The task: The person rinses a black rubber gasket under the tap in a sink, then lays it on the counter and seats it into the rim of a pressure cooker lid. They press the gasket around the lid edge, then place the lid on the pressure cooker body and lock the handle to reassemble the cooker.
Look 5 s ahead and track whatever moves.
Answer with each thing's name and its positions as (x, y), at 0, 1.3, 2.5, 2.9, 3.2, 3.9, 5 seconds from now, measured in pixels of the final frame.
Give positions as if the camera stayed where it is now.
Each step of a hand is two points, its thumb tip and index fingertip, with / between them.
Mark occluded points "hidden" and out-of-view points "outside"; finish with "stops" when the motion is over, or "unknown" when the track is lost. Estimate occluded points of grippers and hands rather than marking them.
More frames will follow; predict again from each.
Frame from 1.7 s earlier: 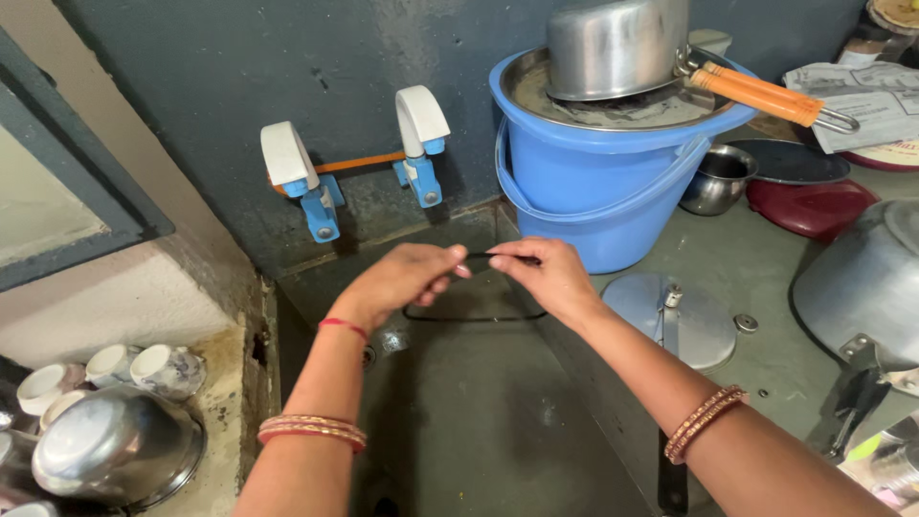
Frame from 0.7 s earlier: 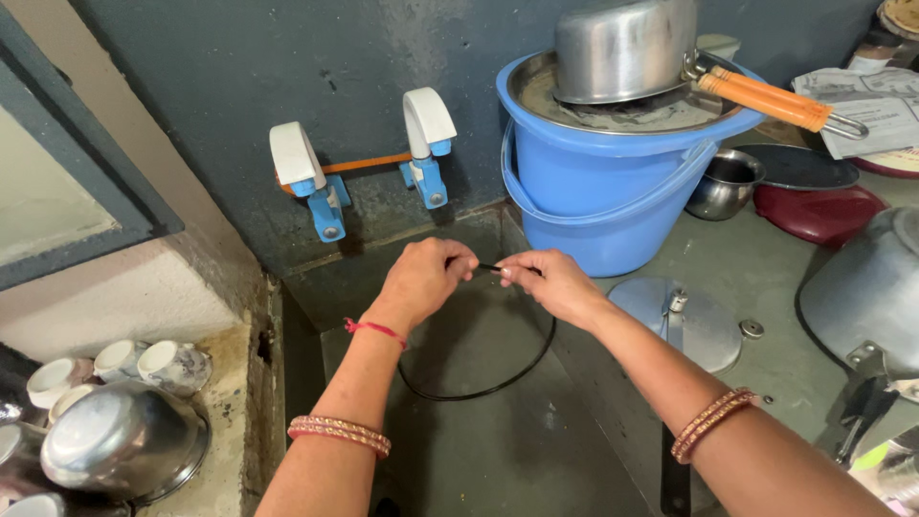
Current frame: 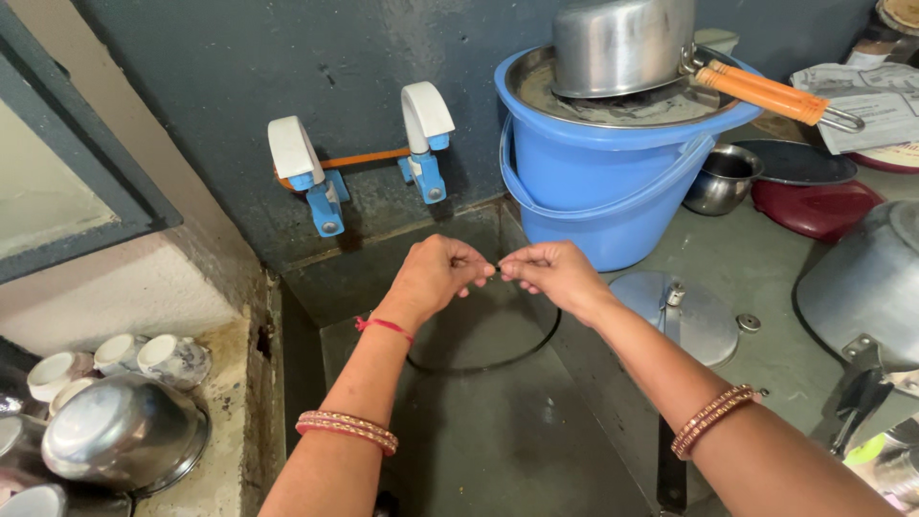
black rubber gasket ring: (481, 319) (492, 283) (451, 282) (402, 264) (402, 261) (364, 271) (343, 299)
left hand: (487, 271)/(482, 273) (471, 221)/(469, 212) (432, 236)/(423, 237) (311, 233)/(312, 234) (326, 215)/(316, 222) (326, 187)/(311, 204) (326, 192)/(309, 209)
right hand: (505, 267)/(500, 265) (497, 226)/(488, 228) (451, 235)/(437, 243) (451, 234)/(441, 239) (404, 232)/(395, 232) (339, 251)/(332, 252) (305, 254)/(303, 243)

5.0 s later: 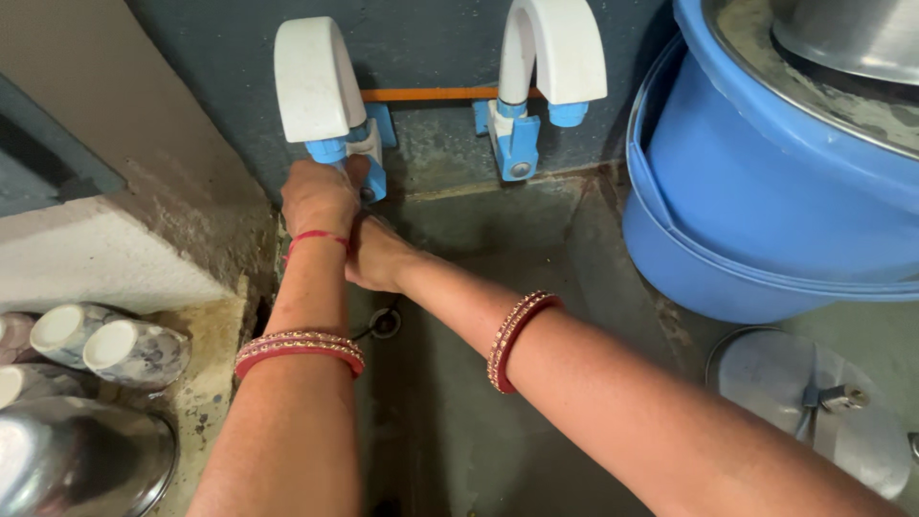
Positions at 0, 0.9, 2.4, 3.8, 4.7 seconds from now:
black rubber gasket ring: (368, 323) (370, 324) (452, 297) (510, 335) (416, 324)
left hand: (364, 164)/(334, 183) (368, 162)/(330, 183) (391, 200)/(354, 218) (473, 232)/(478, 213) (350, 205)/(360, 193)
right hand: (322, 252)/(321, 232) (334, 250)/(341, 247) (440, 257)/(428, 247) (473, 294)/(467, 303) (469, 393)/(465, 401)

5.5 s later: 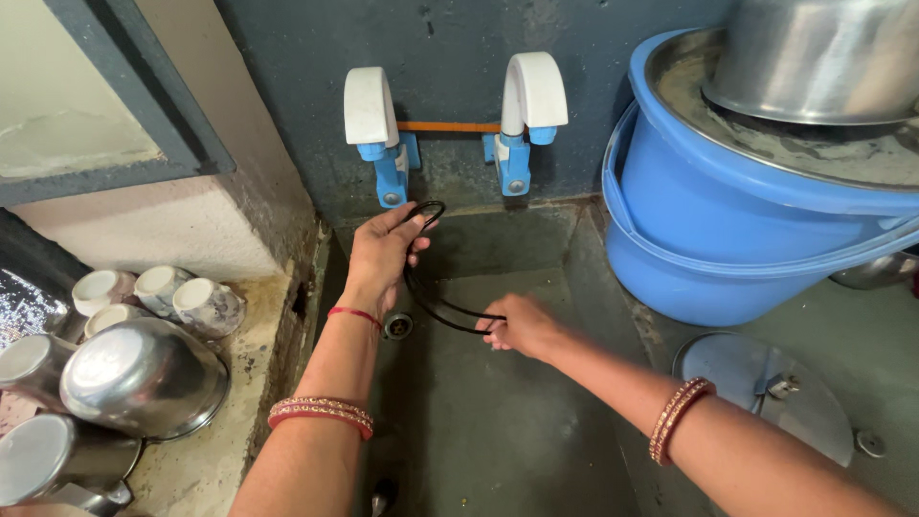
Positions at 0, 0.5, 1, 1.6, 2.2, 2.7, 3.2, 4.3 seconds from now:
black rubber gasket ring: (435, 287) (425, 310) (457, 332) (508, 313) (452, 362) (489, 311) (415, 257) (453, 299)
left hand: (419, 218)/(419, 206) (446, 212)/(440, 240) (497, 250)/(489, 266) (407, 339)/(399, 317) (482, 258)/(480, 251) (434, 189)/(451, 223) (355, 153)/(378, 185) (424, 175)/(431, 210)
right hand: (497, 334)/(482, 327) (465, 306)/(484, 247) (509, 240)/(502, 240) (562, 249)/(558, 256) (476, 257)/(490, 221) (456, 284)/(455, 214) (463, 310)/(461, 321) (472, 329)/(469, 250)

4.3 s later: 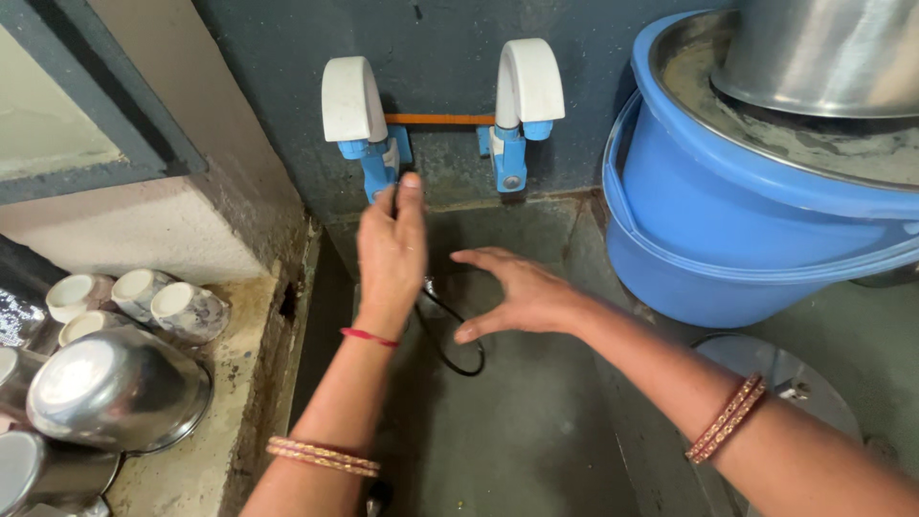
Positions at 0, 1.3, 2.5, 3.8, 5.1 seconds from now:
black rubber gasket ring: (442, 309) (554, 359) (729, 493) outside outside
left hand: (409, 176)/(419, 213) (592, 395)/(545, 365) (722, 486)/(661, 488) outside outside
right hand: (464, 338)/(462, 252) (579, 383)/(569, 386) outside/(803, 473) outside outside

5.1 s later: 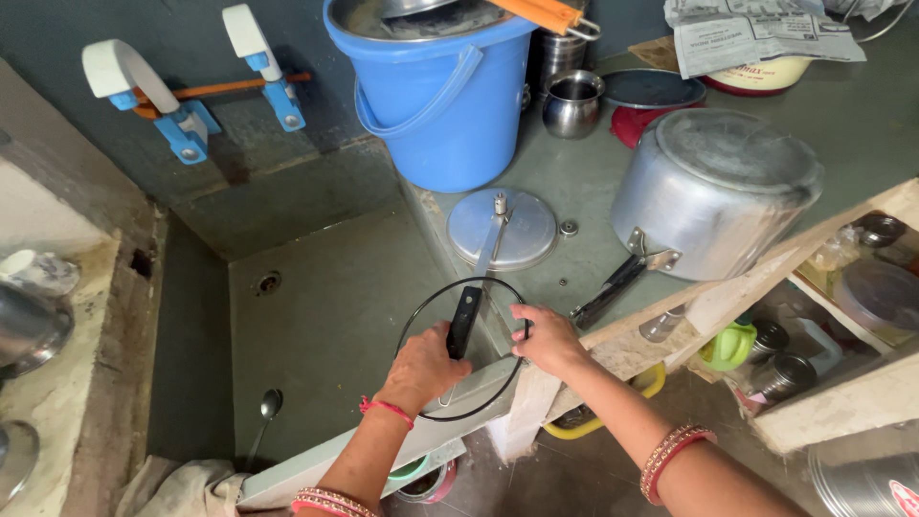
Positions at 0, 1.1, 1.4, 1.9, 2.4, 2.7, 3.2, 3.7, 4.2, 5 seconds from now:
black rubber gasket ring: (462, 348) (482, 272) (475, 251) (476, 213) (492, 214) (494, 221) stops
left hand: (464, 365)/(451, 335) (432, 299)/(420, 277) (442, 261)/(437, 237) (465, 239)/(466, 202) (475, 241)/(472, 185) (470, 251)/(482, 196) (468, 247)/(493, 194) (466, 247)/(488, 203) stops
right hand: (520, 350)/(512, 308) (534, 255)/(515, 222) (530, 231)/(506, 197) (526, 194)/(509, 158) (553, 211)/(549, 183) (558, 220)/(552, 199) (546, 231)/(552, 207) (546, 233)/(554, 210) (545, 234)/(552, 212) (543, 249)/(547, 210)

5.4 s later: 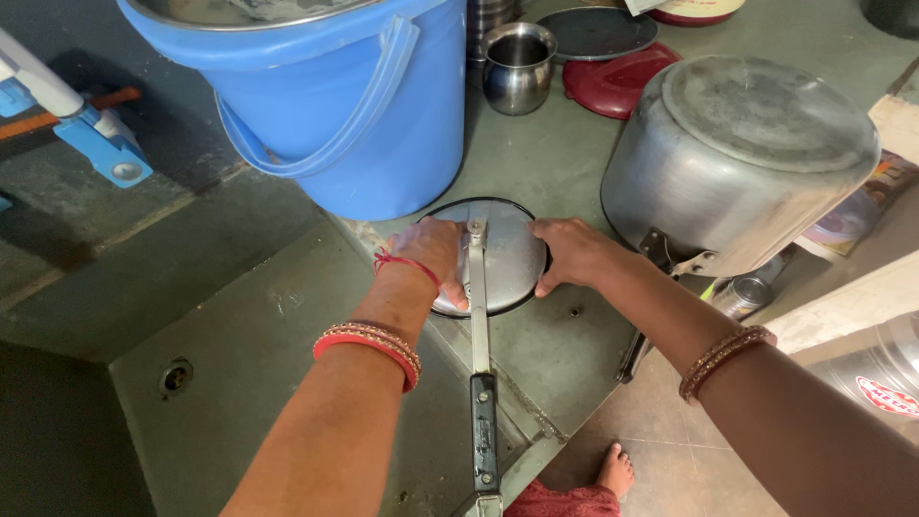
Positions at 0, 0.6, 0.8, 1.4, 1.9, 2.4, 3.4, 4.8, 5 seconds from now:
left hand: (457, 311)/(466, 234) (454, 311)/(458, 240) (452, 310)/(466, 230) (454, 311)/(468, 227) (457, 313)/(450, 230) (417, 241)/(427, 217) (454, 243)/(467, 216) (464, 256)/(459, 193) (460, 259)/(457, 198)
right hand: (542, 295)/(531, 224) (515, 290)/(534, 237) (513, 293)/(536, 245) (522, 288)/(486, 195) stops

